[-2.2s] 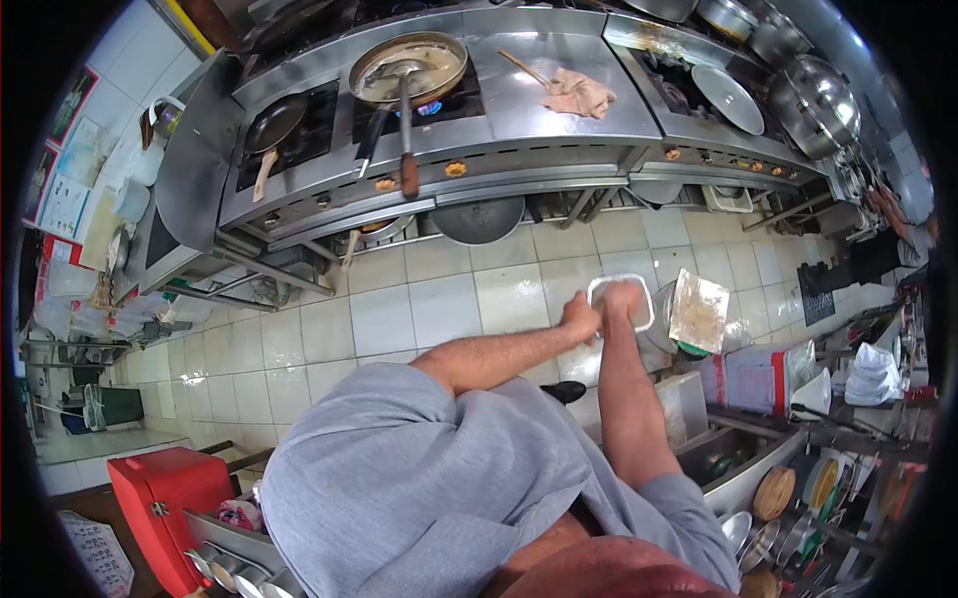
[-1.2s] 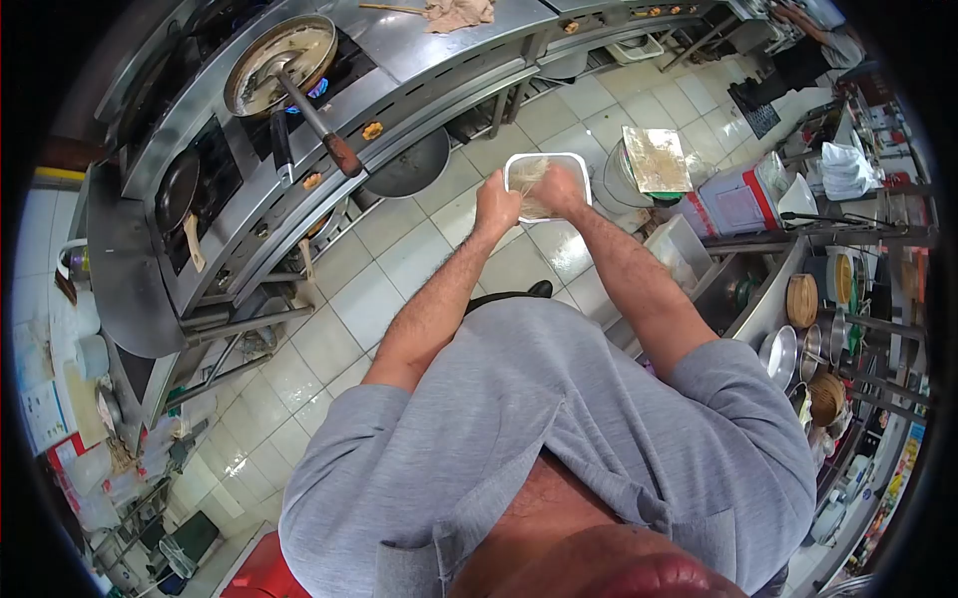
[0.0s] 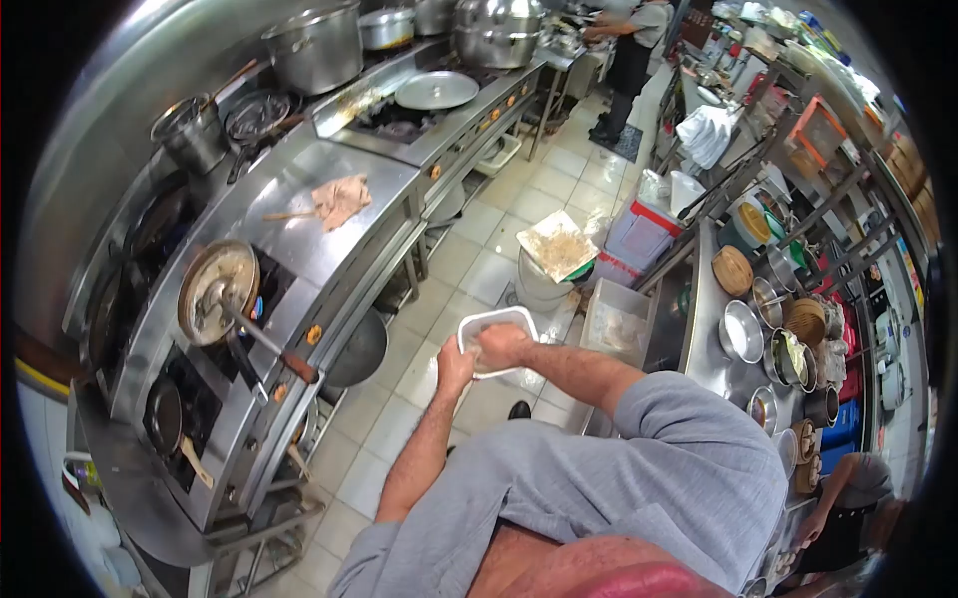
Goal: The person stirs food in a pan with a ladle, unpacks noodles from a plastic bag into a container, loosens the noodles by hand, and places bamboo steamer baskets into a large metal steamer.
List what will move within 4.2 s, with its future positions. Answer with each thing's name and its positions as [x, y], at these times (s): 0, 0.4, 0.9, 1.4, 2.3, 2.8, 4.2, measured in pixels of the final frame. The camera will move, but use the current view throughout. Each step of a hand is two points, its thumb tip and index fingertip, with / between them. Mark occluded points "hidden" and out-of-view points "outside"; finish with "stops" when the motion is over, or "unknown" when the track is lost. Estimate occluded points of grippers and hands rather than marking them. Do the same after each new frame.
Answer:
white plastic container: [497, 342] [478, 334] [491, 342] [502, 347] [493, 347] [495, 350] [500, 357]
left hand: [469, 351]/[467, 339] [449, 349]/[445, 332] [461, 355]/[455, 339] [471, 361]/[464, 345] [469, 366]/[455, 344] [470, 366]/[457, 349] [474, 372]/[466, 351]
right hand: [484, 360]/[486, 346] [471, 355]/[457, 323] [475, 360]/[467, 337] [488, 356]/[487, 344] [463, 357]/[477, 329] [478, 363]/[481, 342] [500, 367]/[481, 359]

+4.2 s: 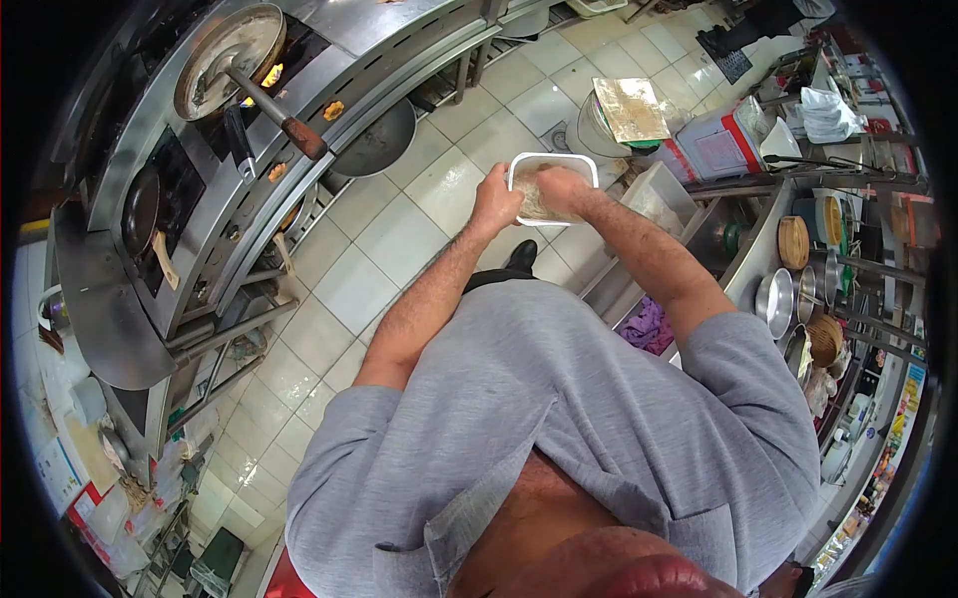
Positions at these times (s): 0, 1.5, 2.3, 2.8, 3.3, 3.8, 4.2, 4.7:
right hand: [545, 200]/[525, 182] [532, 195]/[521, 166] [519, 193]/[529, 182] [541, 207]/[516, 187] [534, 193]/[535, 181] [519, 194]/[526, 162] [519, 186]/[520, 161] [524, 197]/[543, 161]

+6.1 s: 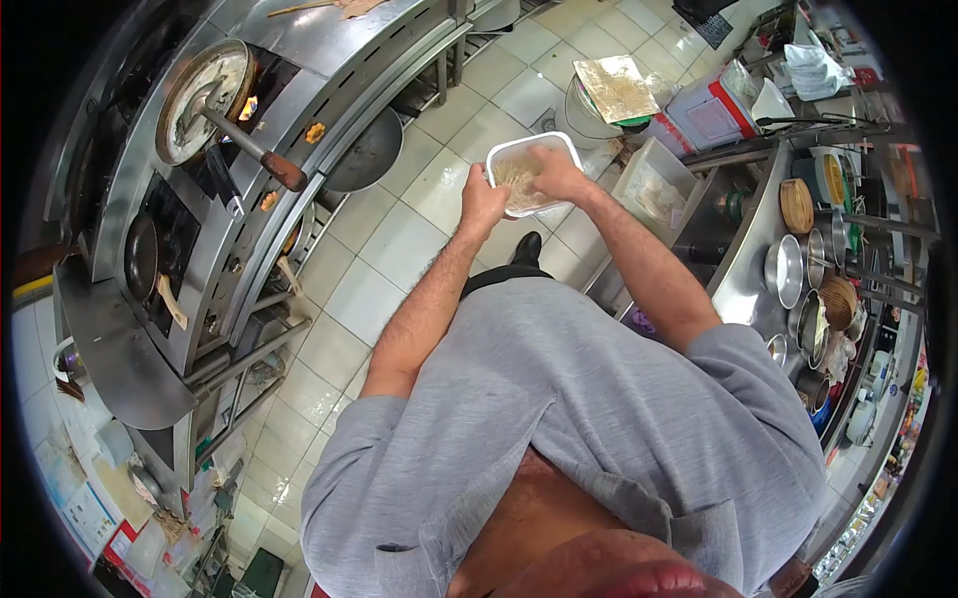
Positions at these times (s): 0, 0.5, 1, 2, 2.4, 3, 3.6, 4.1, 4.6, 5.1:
white plastic container: [533, 173] [545, 183] [542, 176] [533, 162] [549, 170] [560, 185] [635, 166] [661, 170] [661, 148] [645, 152]
left hand: [507, 191]/[494, 170] [511, 190]/[497, 168] [508, 188]/[496, 163] [500, 178]/[486, 153] [516, 185]/[502, 157] [527, 194]/[521, 168] [613, 167]/[605, 145] [639, 161]/[637, 144] [644, 136]/[642, 124] [632, 143]/[627, 132]
right hand: [521, 192]/[517, 153] [516, 198]/[512, 176] [526, 180]/[533, 173] [522, 161]/[510, 141] [524, 194]/[506, 160] [543, 180]/[547, 174] [619, 155]/[615, 145] [645, 170]/[645, 162] [652, 143]/[651, 147] [644, 137]/[644, 140]

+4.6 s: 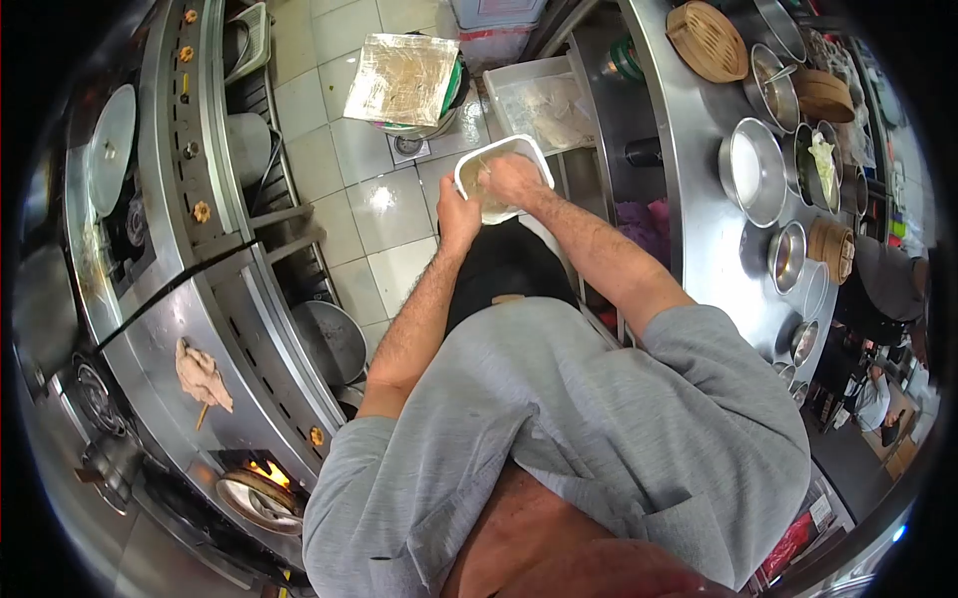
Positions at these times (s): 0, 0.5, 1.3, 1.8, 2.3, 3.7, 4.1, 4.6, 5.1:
white plastic container: [503, 178] [494, 155] [468, 158] [465, 141] [473, 158] [486, 282] [447, 340] [422, 377] [511, 373]
bundle of pale noodles: [557, 132] [557, 132] [545, 126] [516, 100] [501, 149] [489, 332] [418, 340] [402, 393] [498, 399]
left hand: [476, 195]/[458, 175] [474, 167]/[459, 156] [456, 168]/[443, 159] [449, 153]/[432, 140] [457, 183]/[445, 169] [472, 307]/[454, 285] [434, 366]/[415, 347] [407, 400]/[389, 381] [487, 394]/[478, 368]
right hand: [489, 178]/[494, 173] [476, 146]/[480, 142] [553, 143]/[556, 125] [548, 117]/[538, 95] [463, 141]/[465, 136] [474, 333]/[458, 278] [419, 352]/[419, 311] [414, 383]/[397, 377] [488, 396]/[461, 369]

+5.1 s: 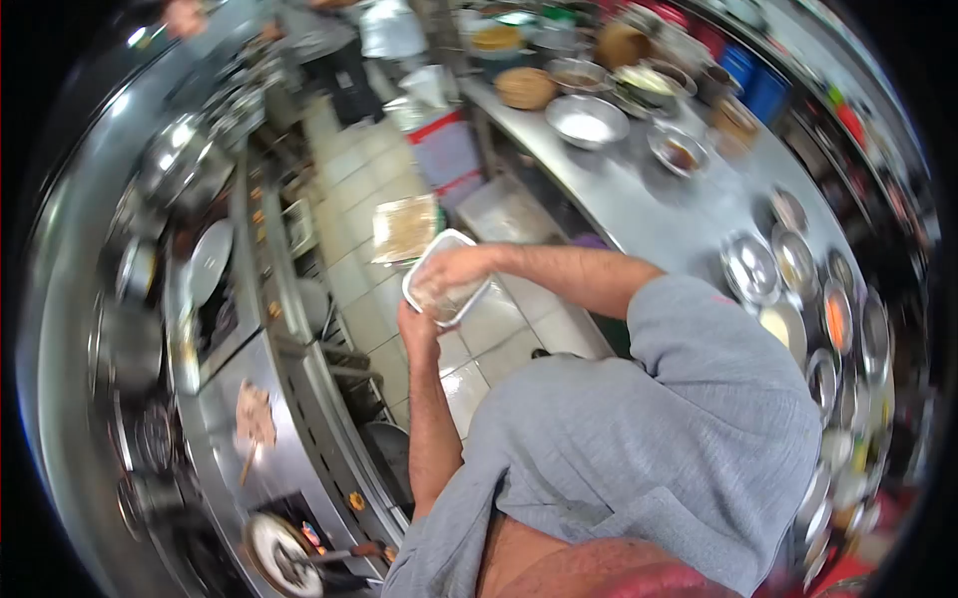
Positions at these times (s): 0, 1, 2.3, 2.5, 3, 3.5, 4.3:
white plastic container: [448, 280] [667, 207] stops
bundle of pale noodles: [439, 295] [645, 198] [673, 204] stops
bamboo steamer basket of dumplings: [737, 120] [737, 120] [737, 120] [737, 121] [734, 114] [688, 63] [292, 148]
bamboo steamer basket of dumplings: [730, 138] [730, 138] [730, 138] [730, 138] [730, 138] [728, 135] [676, 66]
left hand: [437, 304]/[429, 290] [649, 203]/[643, 176] [732, 124]/[729, 110] [730, 127]/[728, 112] [729, 119]/[728, 107] [678, 69]/[677, 54] [302, 166]/[286, 163]
right hand: [435, 299]/[414, 287] [649, 210]/[645, 196] [771, 173]/[774, 172] [779, 162]/[782, 164] [762, 150]/[763, 155] [742, 137]/[746, 148] [704, 54]/[708, 61]

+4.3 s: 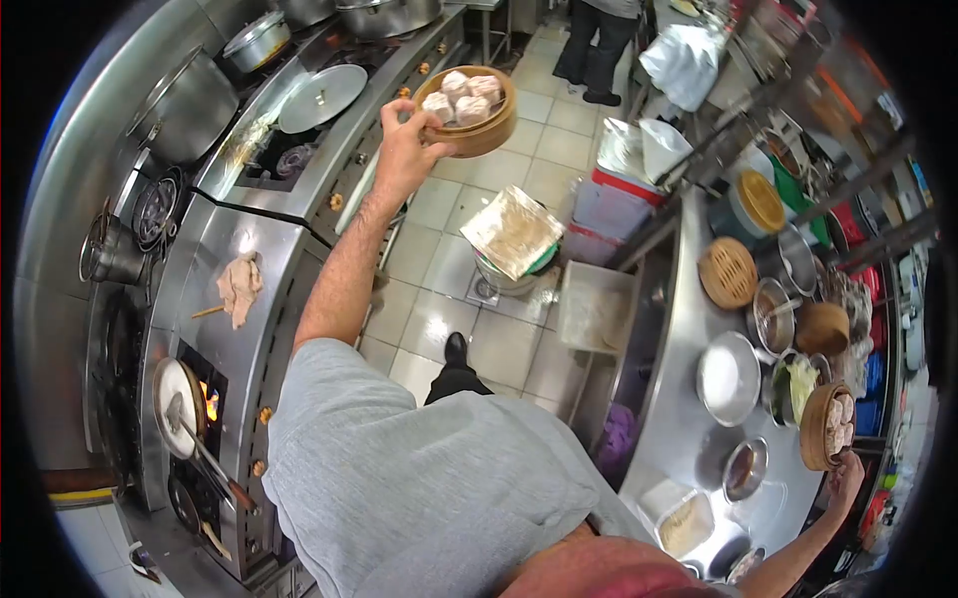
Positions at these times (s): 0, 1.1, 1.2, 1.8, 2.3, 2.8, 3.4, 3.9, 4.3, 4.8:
bamboo steamer basket of dumplings: [465, 109] [398, 44] stops
bamboo steamer basket of dumplings: [828, 426] [546, 88] [548, 76] [529, 9] outside outside outside outside hidden hidden
left hand: [454, 150]/[439, 129] [398, 53]/[391, 45] [396, 57]/[391, 49] outside outside outside outside stops
right hand: [849, 452]/[844, 457] [571, 83]/[573, 85] [571, 70]/[574, 72] outside/[548, 1] outside outside outside outside outside unknown

